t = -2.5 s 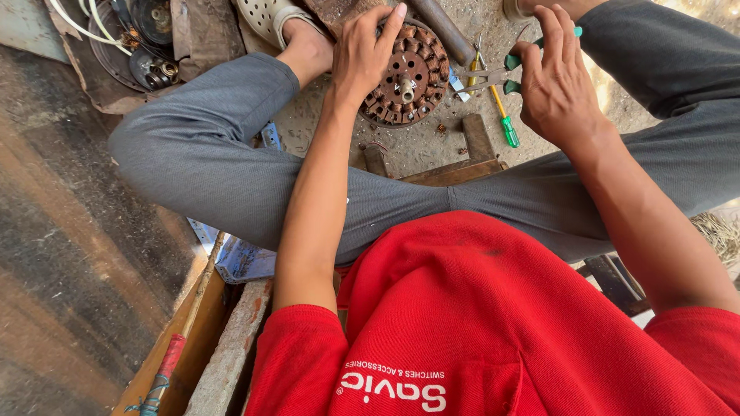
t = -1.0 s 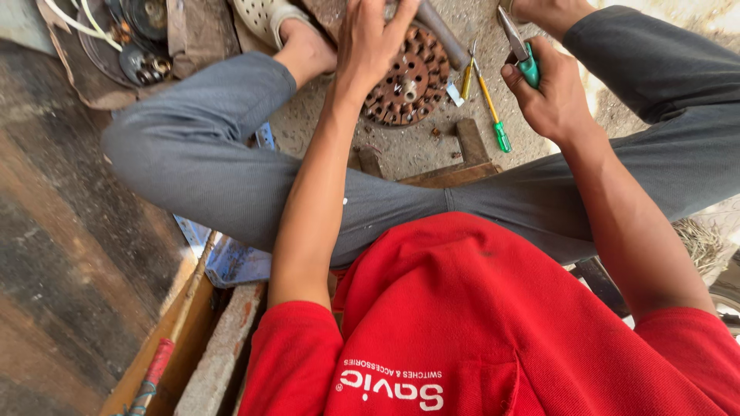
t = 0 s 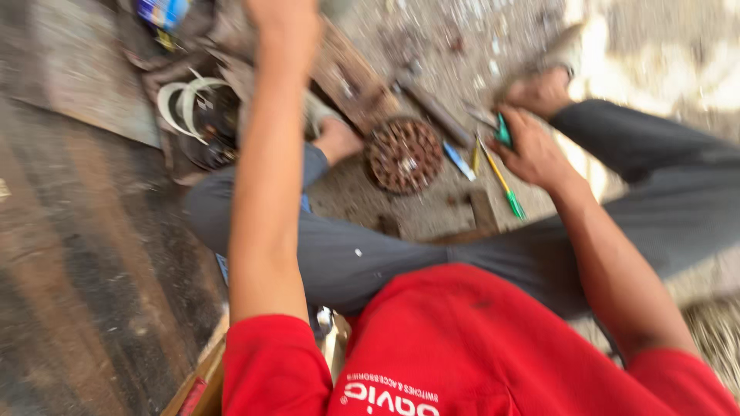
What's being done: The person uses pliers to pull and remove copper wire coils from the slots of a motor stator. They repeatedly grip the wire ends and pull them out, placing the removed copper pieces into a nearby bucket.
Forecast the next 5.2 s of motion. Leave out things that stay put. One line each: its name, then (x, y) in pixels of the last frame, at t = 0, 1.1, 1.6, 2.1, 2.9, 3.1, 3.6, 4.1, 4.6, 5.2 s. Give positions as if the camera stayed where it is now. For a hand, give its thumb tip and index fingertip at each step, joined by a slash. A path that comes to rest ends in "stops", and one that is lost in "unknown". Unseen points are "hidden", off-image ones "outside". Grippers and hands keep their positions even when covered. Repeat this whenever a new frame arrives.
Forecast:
green-handled long-nose pliers: (496, 125) (524, 77) (522, 97) (520, 117) (495, 148) (497, 151) (468, 144) (501, 123) (515, 118) (498, 185)
round rusty motor stator: (404, 155) (404, 155) (404, 155) (404, 155) (404, 155) (404, 155) (405, 160) (438, 134) (451, 120) (448, 122)
right hand: (488, 143)/(497, 109) (515, 97)/(519, 88) (504, 125)/(514, 110) (514, 131)/(518, 107) (495, 167)/(498, 144) (494, 171)/(495, 146) (445, 155)/(449, 155) (474, 125)/(485, 125) (494, 117)/(494, 123) (497, 201)/(503, 203)

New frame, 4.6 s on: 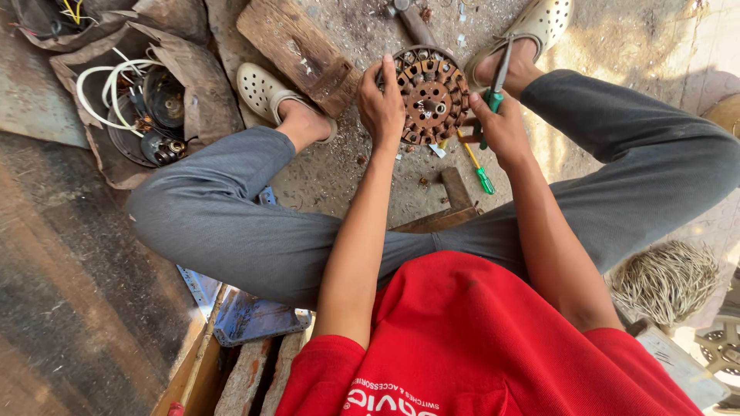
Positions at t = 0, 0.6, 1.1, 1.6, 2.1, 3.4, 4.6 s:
green-handled long-nose pliers: (495, 95) (478, 166) (478, 165) (477, 162) (465, 153) (474, 142) (477, 181)
left hand: (386, 54)/(389, 65) (382, 60)/(384, 64) (384, 61)/(387, 65) (411, 65)/(388, 59) (426, 74)/(393, 57) (430, 74)/(393, 58) outside
right hand: (474, 95)/(473, 100) (479, 182)/(484, 183) (478, 179)/(483, 179) (468, 175)/(483, 165) (469, 162)/(477, 164) (494, 148)/(498, 125) (468, 202)/(457, 189)

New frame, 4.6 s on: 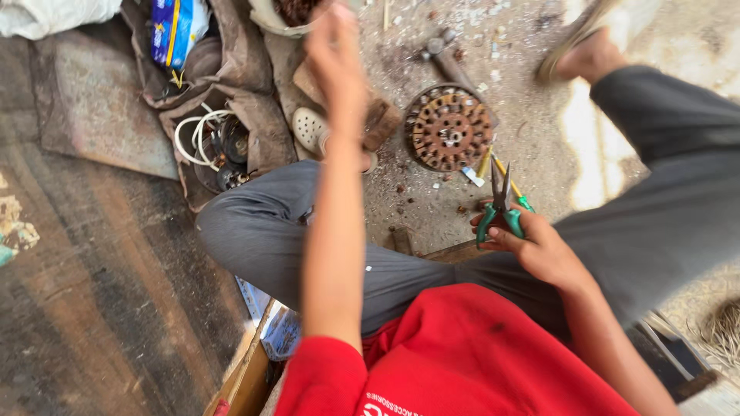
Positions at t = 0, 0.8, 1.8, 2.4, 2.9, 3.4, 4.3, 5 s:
green-handled long-nose pliers: (501, 208) (509, 169) (491, 161) (494, 163) (501, 172) (500, 187) (501, 180) (488, 184)
left hand: (342, 17)/(334, 5) (428, 103)/(408, 90) (431, 96)/(408, 80) (436, 98)/(413, 80) stops
right hand: (491, 229)/(481, 216) (521, 193)/(518, 184) (487, 172)/(506, 171) (471, 189)/(481, 154) (491, 182)/(505, 186) (491, 207)/(501, 212) (510, 166)/(489, 198) (471, 207)/(483, 208)

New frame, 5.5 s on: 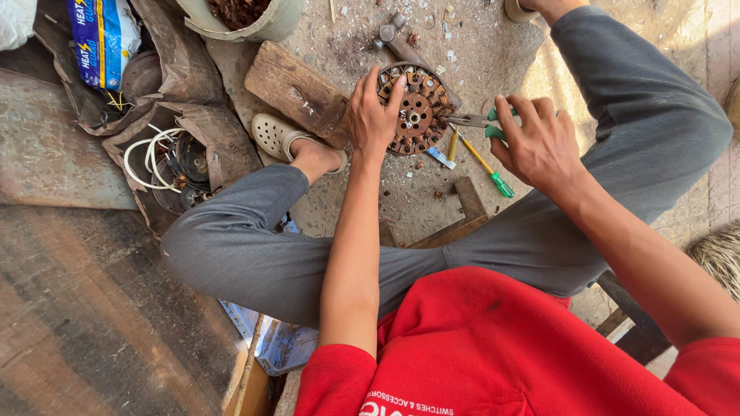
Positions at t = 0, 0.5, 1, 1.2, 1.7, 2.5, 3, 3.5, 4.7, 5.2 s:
green-handled long-nose pliers: (486, 122) (502, 130) (466, 183) (459, 188) (473, 193) (492, 144) (486, 128) (472, 139) (473, 143) (469, 145)
copper wire coil piece: (444, 118) (496, 80) hidden hidden hidden hidden hidden hidden hidden hidden
left hand: (402, 79)/(373, 64) (393, 71)/(370, 55) (455, 155)/(451, 127) (429, 160)/(425, 138) outside (395, 83)/(369, 74) (401, 83)/(371, 69) (400, 78)/(372, 61) stops
right hand: (496, 141)/(501, 103) (496, 155)/(487, 137) (465, 202)/(460, 172) (468, 209)/(466, 170) (476, 213)/(475, 176) (508, 157)/(498, 144) (485, 136)/(494, 124) (472, 152)/(482, 139) (475, 155)/(492, 165) (480, 170)/(495, 143)

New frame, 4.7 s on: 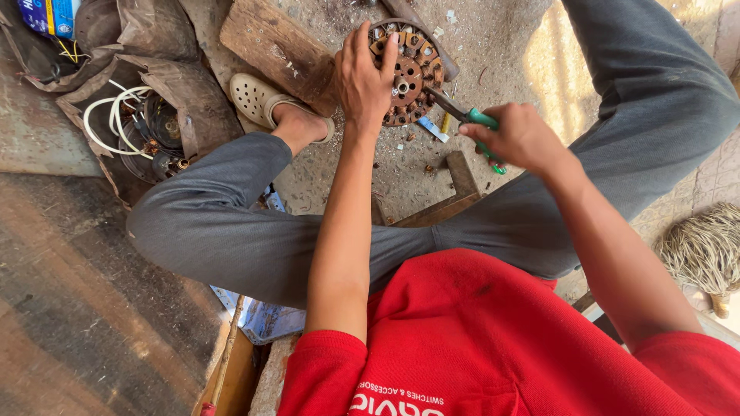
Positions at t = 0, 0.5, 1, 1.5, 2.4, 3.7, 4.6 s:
green-handled long-nose pliers: (468, 117) (463, 118) (472, 108) (463, 130) (485, 144) (463, 170) (485, 111)
copper wire coil piece: hidden hidden (433, 101) (439, 85) (479, 91) hidden hidden
left hand: (396, 36)/(363, 15) (397, 34)/(364, 14) (401, 35)/(366, 13) (401, 38)/(367, 18) (394, 30)/(362, 10) outside (381, 47)/(352, 33)
right hand: (469, 130)/(485, 141) (473, 145)/(490, 118) (505, 115)/(488, 75) (471, 157)/(445, 151) (491, 155)/(478, 175) (470, 186)/(462, 185) (488, 128)/(496, 126)

